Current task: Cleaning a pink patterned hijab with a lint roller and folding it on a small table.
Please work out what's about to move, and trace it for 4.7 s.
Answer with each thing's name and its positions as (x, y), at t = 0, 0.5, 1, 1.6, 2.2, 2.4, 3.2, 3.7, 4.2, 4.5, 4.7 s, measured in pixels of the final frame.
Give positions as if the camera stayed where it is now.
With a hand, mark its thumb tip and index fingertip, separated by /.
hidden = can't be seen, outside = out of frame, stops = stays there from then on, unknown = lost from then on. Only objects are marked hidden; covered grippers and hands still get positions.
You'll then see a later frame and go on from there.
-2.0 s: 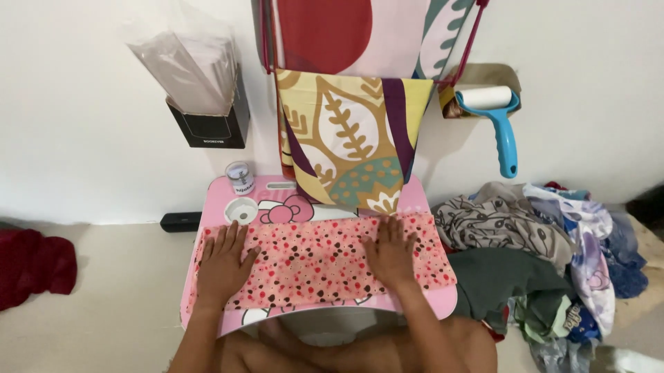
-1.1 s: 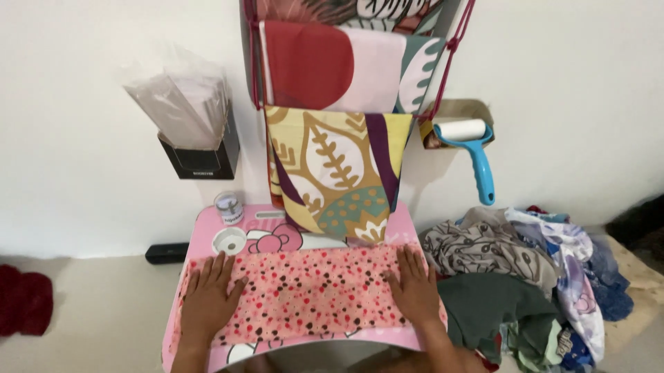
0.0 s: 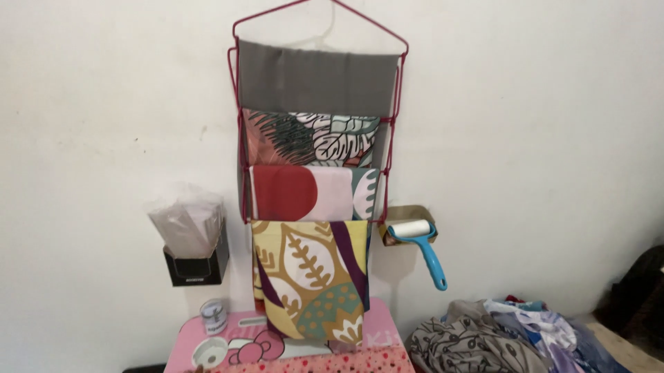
blue lint roller: (420, 240) (420, 240) (420, 240) (420, 234) (307, 354) (327, 351) outside outside outside outside outside

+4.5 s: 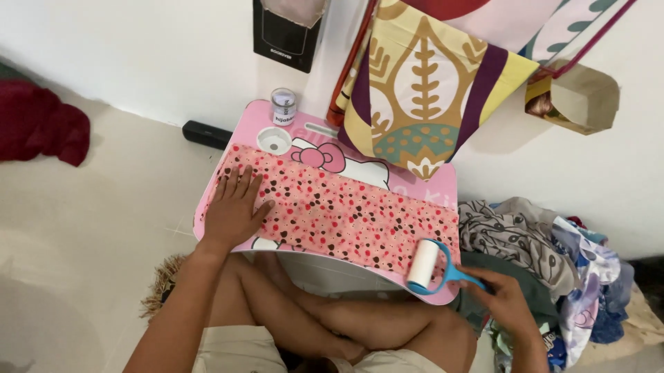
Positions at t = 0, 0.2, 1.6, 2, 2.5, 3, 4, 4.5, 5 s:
blue lint roller: (450, 273) (468, 260) (289, 188) (235, 157) (328, 172) (437, 224) (448, 257) (607, 167) (580, 128)
left hand: (271, 203)/(259, 174) (326, 216)/(309, 185) (381, 267)/(375, 225) (379, 254)/(377, 223) (273, 185)/(265, 163) stops
right hand: (462, 284)/(457, 268) (484, 275)/(484, 258) (301, 193)/(291, 181) (248, 167)/(240, 152) (340, 175)/(337, 165) (445, 228)/(443, 221) (455, 266)/(452, 258) (603, 201)/(610, 183) (577, 150)/(582, 142)

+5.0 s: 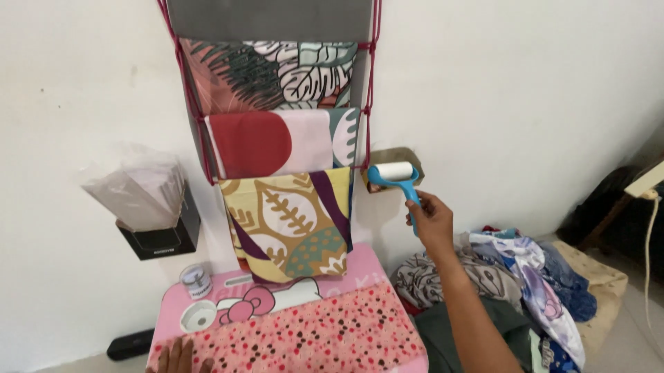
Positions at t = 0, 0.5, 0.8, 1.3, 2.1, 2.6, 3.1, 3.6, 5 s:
pink patterned hijab: (290, 340) (290, 340) (290, 340) (290, 340) (302, 353) (315, 332) (338, 339) (331, 340) (333, 345)
left hand: (209, 355)/(187, 341) (211, 357)/(190, 339) (192, 359)/(176, 344) outside outside/(204, 370) outside outside/(315, 364) outside/(301, 359) (318, 346)/(307, 322)
right hand: (409, 202)/(411, 194) (413, 197)/(417, 189) (419, 203)/(428, 193) (392, 363)/(395, 350) (195, 347)/(195, 362) (326, 302)/(320, 297) (371, 308)/(376, 291) (375, 319)/(376, 295) (319, 331)/(324, 306)

